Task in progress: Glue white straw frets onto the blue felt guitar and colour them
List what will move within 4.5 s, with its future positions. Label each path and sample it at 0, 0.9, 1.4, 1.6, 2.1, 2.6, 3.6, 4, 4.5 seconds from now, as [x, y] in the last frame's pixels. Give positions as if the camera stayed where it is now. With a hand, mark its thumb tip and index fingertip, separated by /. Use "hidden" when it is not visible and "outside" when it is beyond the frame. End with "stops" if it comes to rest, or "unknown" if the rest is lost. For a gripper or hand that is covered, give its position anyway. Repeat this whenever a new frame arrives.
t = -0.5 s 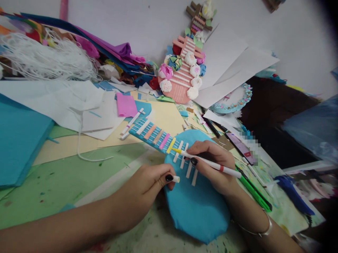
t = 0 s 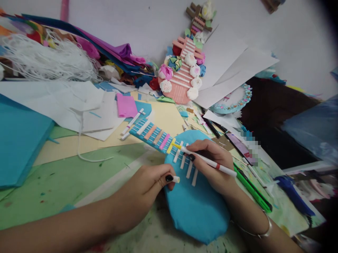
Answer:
white marker cap with red end: [229, 171] [229, 169] [231, 168] [232, 168] [233, 168] [233, 168] [232, 167] [232, 167] [230, 164]

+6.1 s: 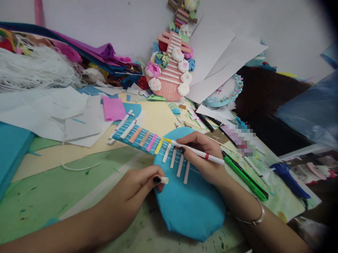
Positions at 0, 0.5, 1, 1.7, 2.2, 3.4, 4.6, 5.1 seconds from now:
blue felt guitar: [181, 183] [181, 183] [180, 183] [180, 183] [180, 183] [181, 183] [182, 178] [175, 189]
white double-ended marker: [194, 151] [193, 153] [193, 156] [195, 158] [194, 163] [194, 162] [208, 132] [213, 136]
white marker cap with yellow end: [164, 180] [164, 180] [164, 180] [165, 180] [164, 179] [165, 180] [153, 161] [141, 142]
white marker cap with red end: [217, 160] [215, 163] [215, 166] [218, 166] [218, 170] [219, 168] [213, 137] [222, 141]
left hand: [161, 175]/[160, 192] [161, 174]/[160, 192] [162, 174]/[161, 191] [162, 176]/[160, 193] [161, 174]/[159, 192] [161, 176]/[159, 193] [156, 158]/[147, 175] [147, 143]/[138, 153]
right hand: [181, 150]/[178, 145] [181, 151]/[177, 147] [182, 155]/[178, 152] [182, 158]/[178, 154] [181, 164]/[176, 162] [182, 162]/[177, 159] [196, 130]/[191, 130] [199, 130]/[192, 139]

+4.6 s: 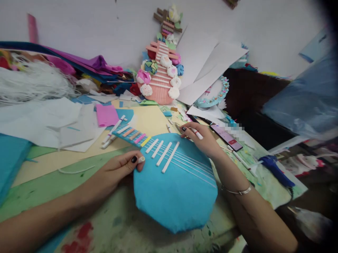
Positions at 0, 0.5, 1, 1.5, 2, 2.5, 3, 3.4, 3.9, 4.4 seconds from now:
blue felt guitar: [170, 174] [163, 183] [160, 194] [157, 197] [156, 197] [157, 197] [157, 197] [157, 197] [157, 194] [153, 192]
white double-ended marker: [194, 131] [196, 134] [210, 137] [206, 141] [204, 142] [204, 142] [204, 142] [205, 142] [207, 136] [190, 138]
white marker cap with yellow end: [142, 160] [130, 143] [129, 152] [128, 155] [128, 155] [129, 154] [129, 155] [130, 155] [133, 151] [128, 143]
white marker cap with red end: [200, 136] [204, 138] [235, 138] [229, 139] [226, 138] [226, 139] [225, 139] [226, 138] [228, 137] [205, 141]
left hand: [144, 156]/[137, 173] [135, 144]/[128, 154] [134, 152]/[125, 163] [138, 155]/[125, 165] [137, 153]/[124, 165] [138, 155]/[124, 166] [138, 154]/[124, 165] [140, 153]/[125, 166] [138, 149]/[127, 162] [132, 142]/[137, 140]
right hand: [183, 129]/[180, 131] [183, 129]/[179, 138] [194, 135]/[187, 133] [189, 144]/[181, 144] [188, 144]/[181, 146] [188, 144]/[180, 145] [188, 145]/[180, 147] [189, 144]/[181, 146] [190, 135]/[183, 133] [179, 138]/[173, 135]

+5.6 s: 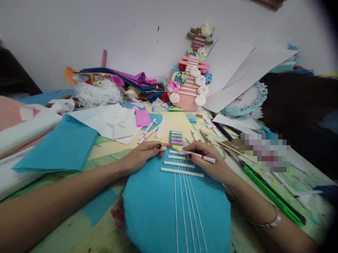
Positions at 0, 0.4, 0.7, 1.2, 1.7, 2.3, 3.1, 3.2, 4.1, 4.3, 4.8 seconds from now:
white double-ended marker: [196, 155] [196, 155] [196, 155] [198, 155] [210, 145] [213, 146] [210, 149] stops
white marker cap with red end: [210, 160] [210, 160] [211, 160] [212, 159] [229, 151] [232, 148] [228, 149] [226, 149] [226, 150] [230, 149] [226, 150]
left hand: [165, 147]/[159, 158] [165, 147]/[160, 158] [165, 147]/[162, 159] [165, 146]/[160, 159] [165, 147]/[165, 156] [166, 149]/[162, 159] [164, 150]/[169, 151] [164, 150]/[170, 152] [164, 149]/[171, 149] stops
right hand: [190, 155]/[184, 153] [191, 156]/[184, 153] [191, 155]/[184, 153] [192, 154]/[186, 152] [204, 146]/[202, 141] [208, 147]/[208, 147] [206, 149]/[206, 150] [205, 149]/[205, 150] [205, 150]/[205, 151] [208, 148]/[208, 149] [206, 147]/[207, 149]

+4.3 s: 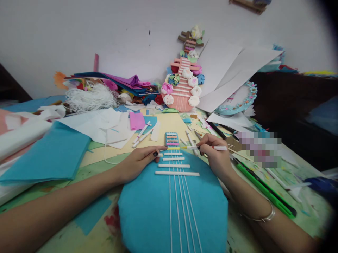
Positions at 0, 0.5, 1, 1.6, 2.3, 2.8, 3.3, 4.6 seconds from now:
white double-ended marker: [204, 148] [203, 147] [202, 148] [197, 149] [194, 150] [199, 149] [199, 151] [182, 157]
white marker cap with red end: [221, 148] [218, 149] [218, 150] [213, 150] [210, 152] [215, 150] [217, 152] hidden
left hand: [159, 151]/[166, 149] [159, 151]/[166, 150] [159, 151]/[166, 150] [159, 151]/[166, 150] [159, 152]/[166, 151] [159, 152]/[166, 153] [160, 151]/[159, 158] [155, 156]/[159, 160]
right hand: [201, 148]/[201, 149] [199, 148]/[200, 149] [198, 148]/[198, 149] [196, 149]/[195, 149] [192, 153]/[192, 152] [196, 151]/[196, 151] [194, 152]/[192, 151] [196, 157]/[178, 156]

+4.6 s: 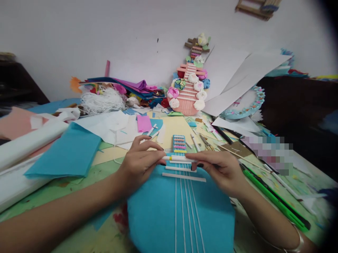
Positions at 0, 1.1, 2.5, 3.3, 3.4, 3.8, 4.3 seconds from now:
blue felt guitar: [181, 197] [181, 197] [179, 173] [178, 162] stops
white double-ended marker: [189, 160] [208, 174] [224, 146] [198, 161] [201, 161] [201, 163] [207, 164]
white marker cap with yellow end: [166, 158] [236, 175] [245, 161] [212, 187] [215, 187] [216, 190] [222, 193]
white marker cap with red end: hidden [175, 174] [148, 136] [140, 145] [140, 145] [141, 149] [141, 152]
left hand: [162, 158]/[166, 162] [177, 175]/[164, 183] [160, 146]/[147, 146] [155, 151]/[138, 158] [154, 151]/[138, 158] [155, 151]/[139, 161] [153, 153]/[139, 166]
right hand: [202, 160]/[184, 159] [197, 176]/[183, 174] [220, 146]/[214, 133] [195, 167]/[191, 153] [199, 166]/[195, 153] [202, 167]/[196, 153] [206, 168]/[202, 155]

